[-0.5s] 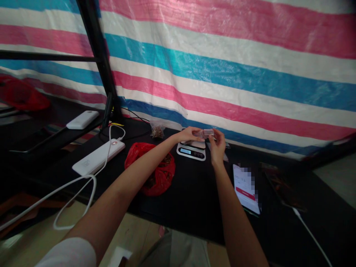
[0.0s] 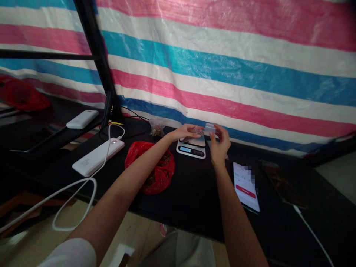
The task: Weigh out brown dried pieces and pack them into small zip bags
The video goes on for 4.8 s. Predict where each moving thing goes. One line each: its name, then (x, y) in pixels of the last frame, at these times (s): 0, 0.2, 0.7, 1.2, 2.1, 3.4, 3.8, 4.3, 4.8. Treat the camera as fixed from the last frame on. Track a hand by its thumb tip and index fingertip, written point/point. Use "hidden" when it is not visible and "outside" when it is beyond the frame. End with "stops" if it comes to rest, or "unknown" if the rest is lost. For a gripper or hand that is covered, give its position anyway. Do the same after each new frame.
small clear plastic cup: (210, 130) (214, 130) (176, 143) (170, 156) (150, 158) (211, 132) (208, 132) (205, 131) (214, 130)
left hand: (201, 137)/(204, 130) (201, 134)/(203, 126) (171, 140)/(174, 132) (158, 147)/(158, 150) (154, 140)/(155, 144) (197, 140)/(197, 131) (200, 134)/(203, 127) (201, 136)/(205, 130) (200, 134)/(202, 127)
right hand: (212, 133)/(214, 126) (215, 133)/(221, 129) (180, 147)/(177, 136) (173, 159)/(166, 155) (150, 163)/(145, 157) (214, 136)/(215, 133) (212, 134)/(214, 130) (210, 132)/(210, 126) (218, 131)/(220, 125)

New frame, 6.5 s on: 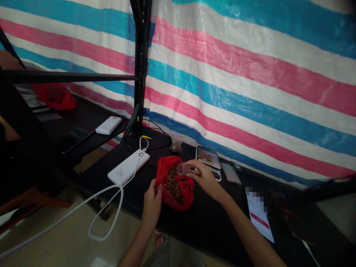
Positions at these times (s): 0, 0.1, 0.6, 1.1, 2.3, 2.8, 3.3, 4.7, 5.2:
small clear plastic cup: (183, 169) (174, 183) (190, 194) (183, 190) (231, 161) (233, 162) (232, 154) (255, 172) (253, 178)
red plastic bag of brown dried pieces: (175, 183) (174, 183) (178, 184) (176, 184) (186, 178) stops
left hand: (162, 184)/(164, 183) (162, 185)/(163, 186) (166, 186)/(161, 186) (166, 191)/(162, 191) (215, 163)/(215, 150) (214, 163)/(216, 155) (221, 159)/(219, 154) (215, 159)/(216, 151) (182, 129)/(181, 126)
right hand: (186, 176)/(182, 168) (181, 188)/(176, 178) (196, 197)/(192, 192) (185, 194)/(180, 187) (235, 165)/(230, 159) (236, 166)/(231, 162) (237, 158)/(234, 154) (256, 173)/(256, 168) (248, 177)/(251, 177)

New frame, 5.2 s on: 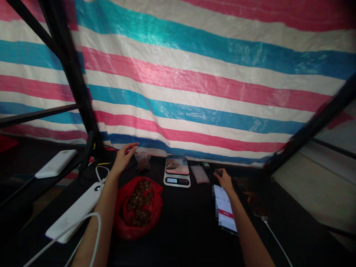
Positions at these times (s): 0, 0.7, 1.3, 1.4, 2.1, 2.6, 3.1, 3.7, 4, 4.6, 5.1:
small clear plastic cup: (219, 173) (218, 172) (217, 172) (217, 172) (147, 195) (142, 194) (148, 195) (144, 194) (178, 172) (185, 160) (183, 153)
small zip bag with brown pieces: (176, 165) (176, 165) (176, 165) (176, 165) (176, 165) (176, 165) (176, 165) (176, 165) (176, 165) (178, 162) (177, 157)
left hand: (137, 148)/(139, 144) (144, 159)/(145, 159) (143, 160)/(145, 160) (145, 163)/(147, 161) (128, 203)/(122, 189) (133, 205)/(130, 195) (134, 206)/(131, 196) (125, 205)/(120, 198) (156, 173)/(158, 166) (182, 167)/(184, 160) (181, 161)/(181, 152)
right hand: (215, 173)/(217, 171) (189, 165)/(188, 165) (211, 170)/(223, 165) (213, 174)/(219, 169) (151, 199)/(145, 193) (143, 199)/(140, 197) (151, 199)/(148, 196) (144, 201)/(143, 188) (178, 176)/(178, 168) (186, 162)/(183, 157) (187, 155)/(181, 150)

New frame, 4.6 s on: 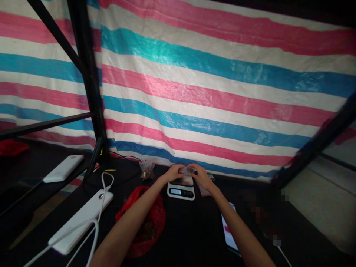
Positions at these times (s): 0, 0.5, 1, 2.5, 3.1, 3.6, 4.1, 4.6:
small clear plastic cup: (190, 171) (188, 163) (219, 183) (217, 184) stops
small zip bag with brown pieces: (182, 173) (181, 167) (180, 172) (180, 176) (175, 171) (176, 171) stops
left hand: (186, 177)/(188, 170) (186, 172)/(186, 162) (184, 174)/(184, 163) (147, 175)/(150, 175) (149, 177)/(151, 177) stops
right hand: (191, 173)/(188, 168) (192, 165)/(186, 160) (217, 186)/(219, 180) (189, 176)/(186, 175) (179, 175)/(181, 175) (180, 175)/(180, 175) (184, 175)/(181, 174) (186, 175)/(184, 177)

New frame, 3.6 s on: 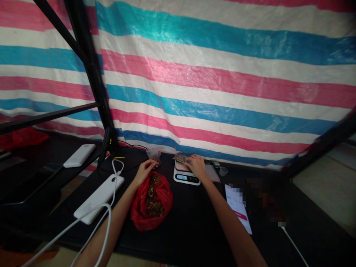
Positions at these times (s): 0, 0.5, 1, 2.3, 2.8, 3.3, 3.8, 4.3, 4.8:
small zip bag with brown pieces: (181, 159) (183, 160) (184, 160) (183, 161) (185, 160) (158, 174) stops
right hand: (186, 162)/(186, 162) (190, 162)/(187, 162) (192, 162)/(189, 164) (156, 187)/(155, 189) (188, 162)/(190, 163) (165, 165)/(164, 166) (165, 164)/(166, 157) (166, 166)/(165, 166) (167, 166)/(167, 167)

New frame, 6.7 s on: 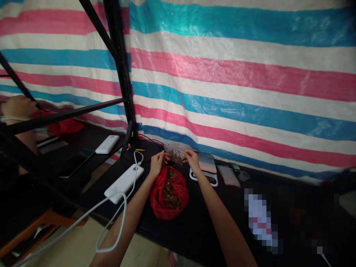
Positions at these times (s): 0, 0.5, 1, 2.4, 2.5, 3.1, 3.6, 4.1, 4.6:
empty clear zip bag: hidden hidden (228, 175) (177, 166) (178, 166) (177, 165) (178, 164) (177, 161) (176, 157)
left hand: (164, 151)/(169, 155) (165, 152)/(169, 157) (165, 153)/(168, 157) (179, 164)/(177, 168) (179, 164)/(177, 168) (178, 164)/(176, 167) (179, 165)/(177, 169) (178, 168)/(177, 171) (179, 169)/(179, 169)
right hand: (183, 151)/(182, 153) (220, 164)/(217, 160) (231, 177)/(230, 177) (178, 166)/(178, 164) (179, 166)/(178, 164) (179, 165)/(178, 165) (182, 166)/(180, 165) (186, 165)/(185, 164) (181, 167)/(181, 166)

